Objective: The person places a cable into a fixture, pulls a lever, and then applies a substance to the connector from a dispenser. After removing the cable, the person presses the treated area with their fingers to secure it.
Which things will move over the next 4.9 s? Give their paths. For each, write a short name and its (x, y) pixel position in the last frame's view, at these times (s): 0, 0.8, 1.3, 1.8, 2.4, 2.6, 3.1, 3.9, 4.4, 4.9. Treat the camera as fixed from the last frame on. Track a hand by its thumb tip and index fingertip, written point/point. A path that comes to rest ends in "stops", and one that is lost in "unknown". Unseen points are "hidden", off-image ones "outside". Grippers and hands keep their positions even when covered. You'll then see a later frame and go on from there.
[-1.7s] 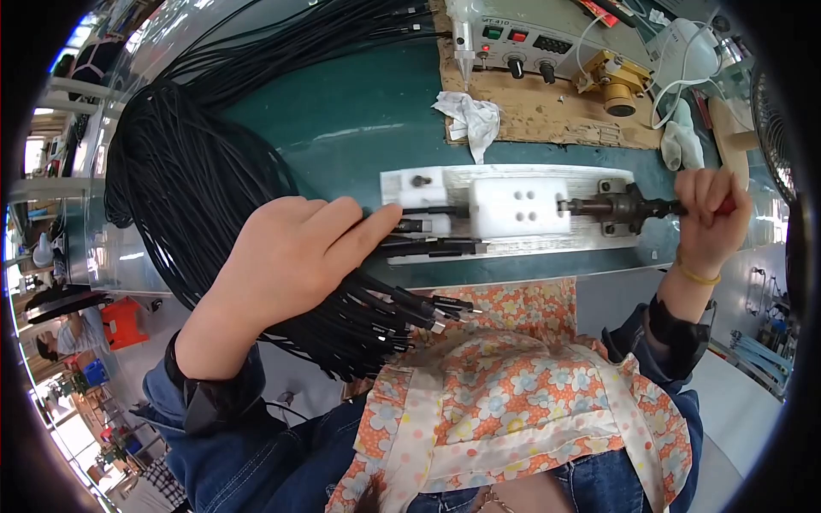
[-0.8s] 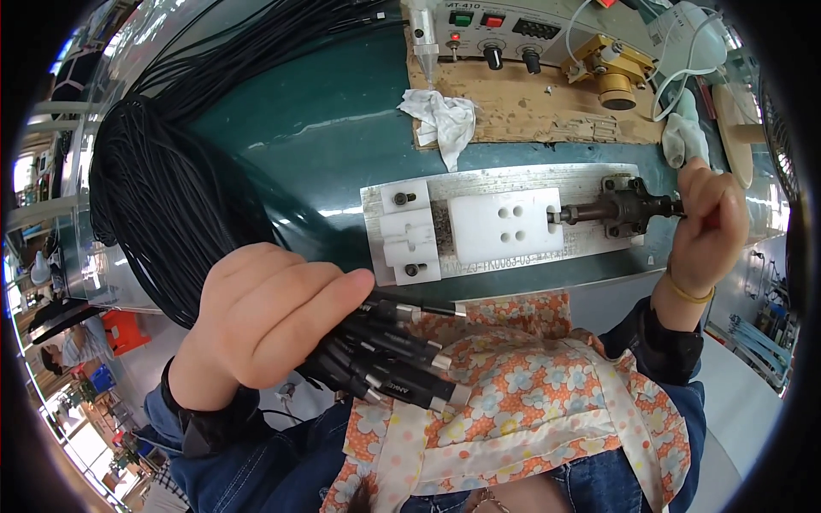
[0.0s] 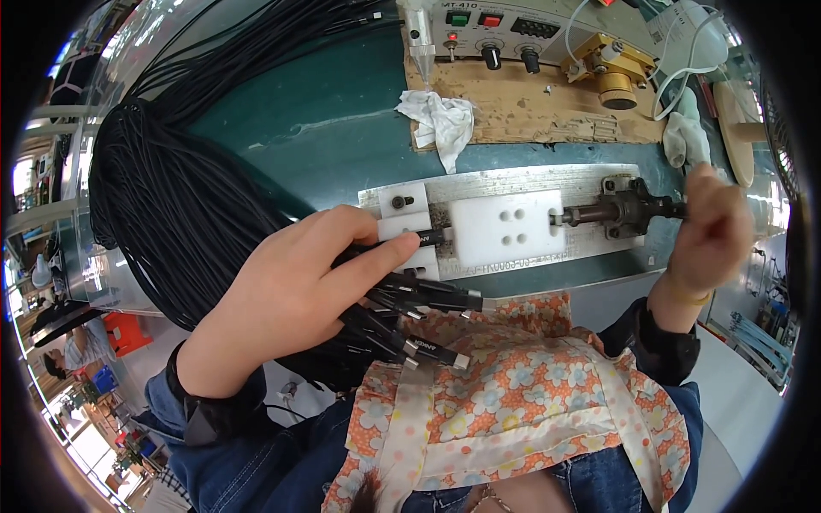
toggle press fixture with red lever: (539, 223) (528, 223) (529, 222) (536, 220) (535, 223) (537, 224) (534, 222) (518, 209) (535, 223) (518, 208)
bunch of black USB cables: (375, 295) (346, 305) (360, 302) (361, 292) (369, 300) (363, 301) (343, 284) (368, 262) (378, 290) (352, 278)
left hand: (353, 287)/(404, 239) (325, 310)/(355, 254) (337, 286)/(385, 248) (328, 287)/(400, 243) (346, 294)/(391, 250) (346, 303)/(400, 255) (333, 272)/(356, 240) (348, 256)/(398, 206) (351, 283)/(413, 246) (320, 276)/(377, 234)
right hand: (745, 196)/(720, 216) (628, 199)/(649, 218) (716, 186)/(693, 205) (749, 189)/(723, 207) (745, 193)/(721, 216) (755, 195)/(732, 217) (667, 176)/(669, 207) (608, 180)/(623, 198) (719, 185)/(687, 209) (612, 184)/(639, 203)

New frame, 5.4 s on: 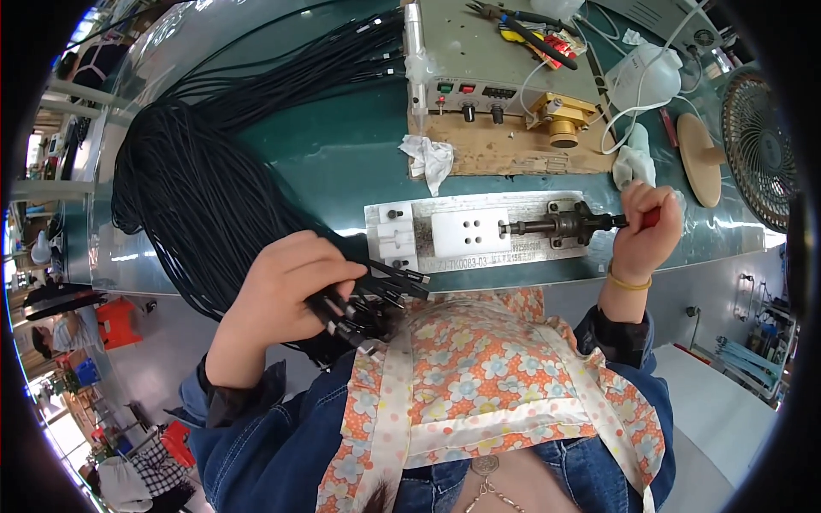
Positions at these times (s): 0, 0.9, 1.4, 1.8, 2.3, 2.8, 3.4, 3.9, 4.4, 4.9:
bunch of black USB cables: (340, 301) (373, 279) (359, 252) (360, 263) (348, 263) (371, 262) (385, 293) (355, 249) stops
left hand: (341, 282)/(368, 255) (356, 270)/(405, 234) (368, 259)/(388, 224) (335, 275)/(363, 246) (328, 272)/(352, 242) (365, 269)/(383, 242) (372, 295)/(389, 279) (338, 268)/(371, 240) (334, 268)/(364, 240) (351, 268)/(386, 243)
right hand: (672, 195)/(643, 213) (612, 201)/(618, 219) (614, 198)/(611, 221) (644, 204)/(640, 226) (612, 204)/(615, 218) (683, 202)/(650, 214) (594, 208)/(598, 226) (565, 212)/(574, 230) (538, 217)/(560, 227) (570, 207)/(580, 224)

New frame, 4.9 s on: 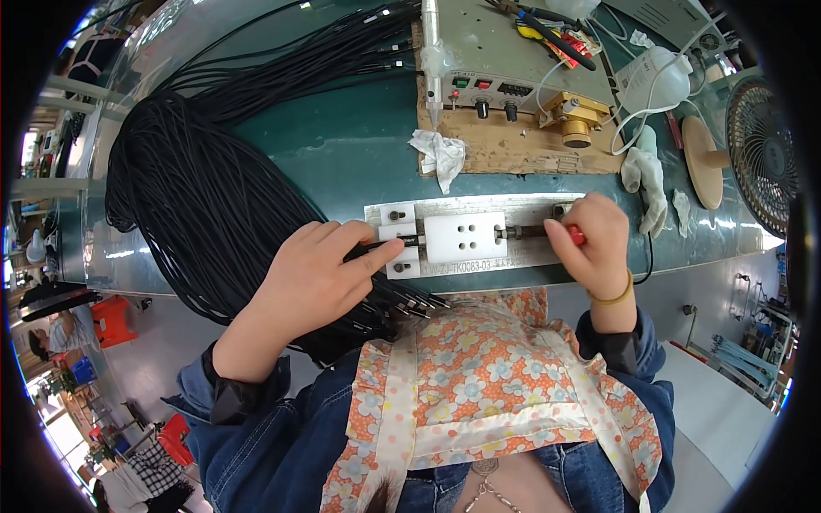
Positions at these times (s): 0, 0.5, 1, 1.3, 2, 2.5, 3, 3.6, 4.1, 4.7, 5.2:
toggle press fixture with red lever: (493, 235) (488, 238) (446, 267) stops
bunch of black USB cables: (362, 250) (349, 327) hidden hidden hidden hidden hidden hidden hidden hidden hidden
bunch of black USB cables: hidden hidden (322, 54) (322, 54) (301, 74) (217, 22) (402, 193) (407, 183) (404, 183) (404, 201) (397, 214)
left hand: (358, 271)/(395, 246) (328, 266)/(348, 238) (307, 85)/(319, 22) (314, 29)/outside (300, 88)/(290, 74) (222, 32)/(219, 34) (388, 188)/(408, 154) (393, 178)/(408, 148) (385, 179)/(402, 147) (400, 192)/(411, 159) (413, 211)/(421, 173)
right hand: (583, 213)/(591, 229) (571, 235)/(593, 247) (465, 217)/(462, 214) (463, 222)/(456, 218) (468, 232)/(456, 225) (466, 220)/(451, 216) (466, 179)/(460, 192) (449, 146)/(459, 169) (451, 150)/(458, 171) (456, 167)/(463, 186) (451, 181)/(465, 200)

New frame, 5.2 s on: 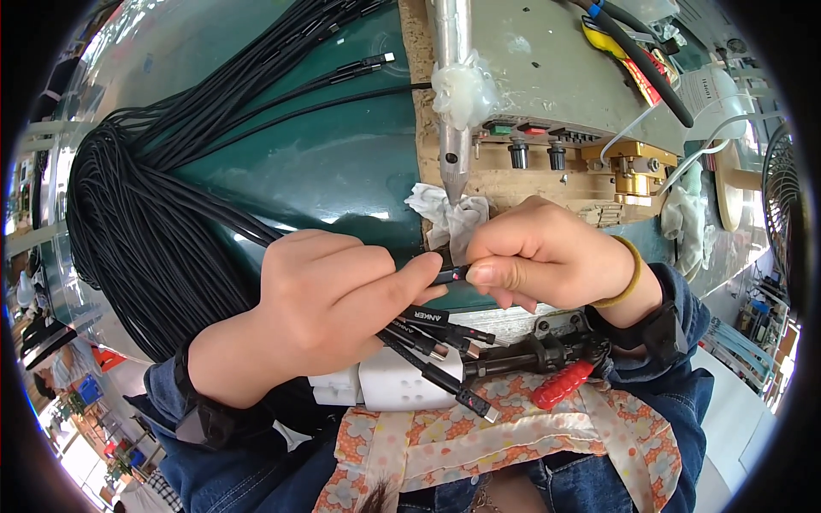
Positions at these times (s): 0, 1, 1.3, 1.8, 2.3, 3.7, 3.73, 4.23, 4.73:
bunch of black USB cables: (400, 318) (403, 271) (402, 271) (400, 271) (401, 308) (407, 274) (406, 276) (410, 278) (402, 255)
left hand: (419, 301)/(432, 262) (400, 255)/(421, 219) (389, 246)/(420, 207) (387, 260)/(414, 212) (409, 288)/(428, 246) (407, 259)/(417, 228) (407, 262)/(417, 231) (416, 270)/(427, 238) (408, 242)/(414, 212)
right hand: (476, 278)/(491, 290) (467, 222)/(485, 247) (468, 205)/(488, 242) (478, 217)/(495, 220) (475, 259)/(498, 282) (477, 222)/(483, 241) (477, 228)/(484, 247) (472, 288)/(496, 288) (474, 202)/(487, 234)

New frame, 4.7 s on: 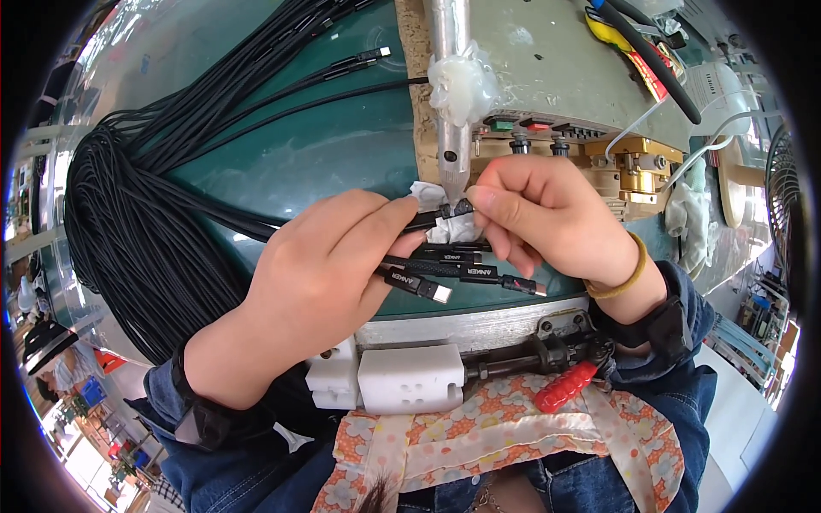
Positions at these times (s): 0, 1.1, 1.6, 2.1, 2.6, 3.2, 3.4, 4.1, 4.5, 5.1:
toggle press fixture with red lever: (462, 367) (462, 367) (462, 367) (462, 367) (462, 367) (462, 367) (462, 367) (462, 367) (462, 367) (457, 387)
bunch of black USB cables: (400, 256) (406, 283) (408, 264) (404, 259) (405, 276) (408, 266) (409, 261) (409, 255) (411, 271) (388, 246)
left hand: (406, 243)/(411, 213) (414, 289)/(428, 240) (396, 266)/(416, 225) (384, 256)/(413, 215) (405, 280)/(420, 244) (405, 271)/(424, 233) (406, 257)/(414, 222) (405, 243)/(414, 205) (402, 281)/(425, 237) (355, 255)/(359, 230)
right hand: (473, 202)/(487, 234) (485, 261)/(513, 290) (463, 239)/(475, 246) (472, 229)/(487, 220) (476, 258)/(484, 263) (458, 276)/(486, 279) (463, 241)/(483, 259) (480, 230)/(488, 217) (466, 260)/(483, 278) (545, 410)/(570, 383)

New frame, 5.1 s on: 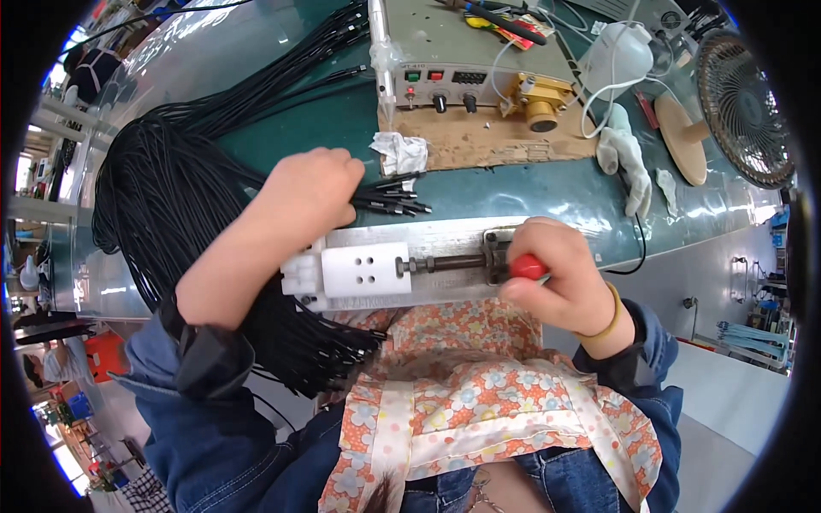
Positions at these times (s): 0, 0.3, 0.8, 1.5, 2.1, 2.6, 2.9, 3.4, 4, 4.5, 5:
toggle press fixture with red lever: (408, 265) (443, 265) (461, 249) (441, 254) (440, 250) (456, 253) (460, 249) (463, 248) (453, 251) (465, 247) (456, 253)
bunch of black USB cables: (366, 196) (336, 194) (314, 286) (286, 314) (292, 318) (332, 296) (328, 287) (334, 292) (314, 311) (326, 287) (321, 289)
left hand: (341, 202)/(345, 182) (312, 218)/(334, 190) (296, 297)/(332, 266) (288, 309)/(318, 272) (283, 307)/(312, 270) (325, 304)/(351, 276) (322, 298)/(352, 259) (317, 299)/(352, 263) (331, 312)/(351, 291) (319, 293)/(348, 256) (312, 302)/(339, 264)
right hand: (498, 294)/(522, 277) (555, 218)/(566, 241) (651, 176)/(638, 213) (568, 198)/(575, 225) (534, 220)/(552, 233) (623, 195)/(608, 225) (621, 197)/(608, 223) (632, 192)/(626, 217) (564, 210)/(577, 218) (647, 186)/(634, 214) (564, 221)/(581, 224)

